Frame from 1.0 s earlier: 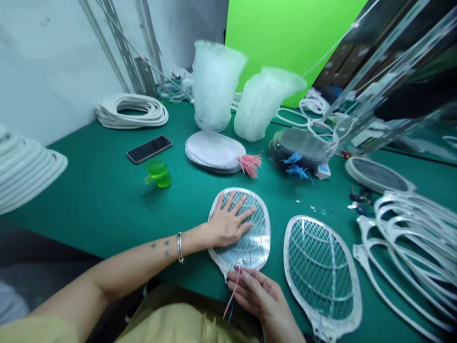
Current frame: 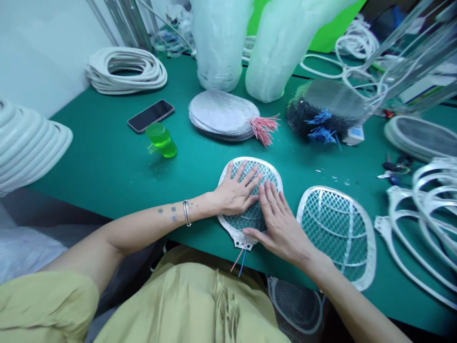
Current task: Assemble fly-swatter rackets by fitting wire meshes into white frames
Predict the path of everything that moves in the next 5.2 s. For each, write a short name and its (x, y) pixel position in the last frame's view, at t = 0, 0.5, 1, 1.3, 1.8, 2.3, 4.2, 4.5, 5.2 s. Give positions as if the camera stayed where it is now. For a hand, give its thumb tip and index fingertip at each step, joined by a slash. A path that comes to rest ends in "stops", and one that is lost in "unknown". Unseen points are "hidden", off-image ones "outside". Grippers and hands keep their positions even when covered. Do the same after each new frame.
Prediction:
white racket frame with mesh: (337, 234) (337, 234) (337, 234) (337, 234) (337, 234) (337, 234) hidden (406, 241) (249, 205)
left hand: (258, 198)/(263, 175) (235, 248)/(251, 244) (237, 265)/(243, 262) (238, 266)/(244, 263) (236, 267)/(241, 264) (242, 267)/(244, 266) (264, 200)/(267, 175) (290, 176)/(279, 164) (227, 170)/(226, 170)
right hand: (243, 230)/(260, 187) (242, 233)/(243, 193) (246, 229)/(244, 192) (248, 231)/(244, 194) (245, 231)/(237, 197) (241, 240)/(237, 196) unknown

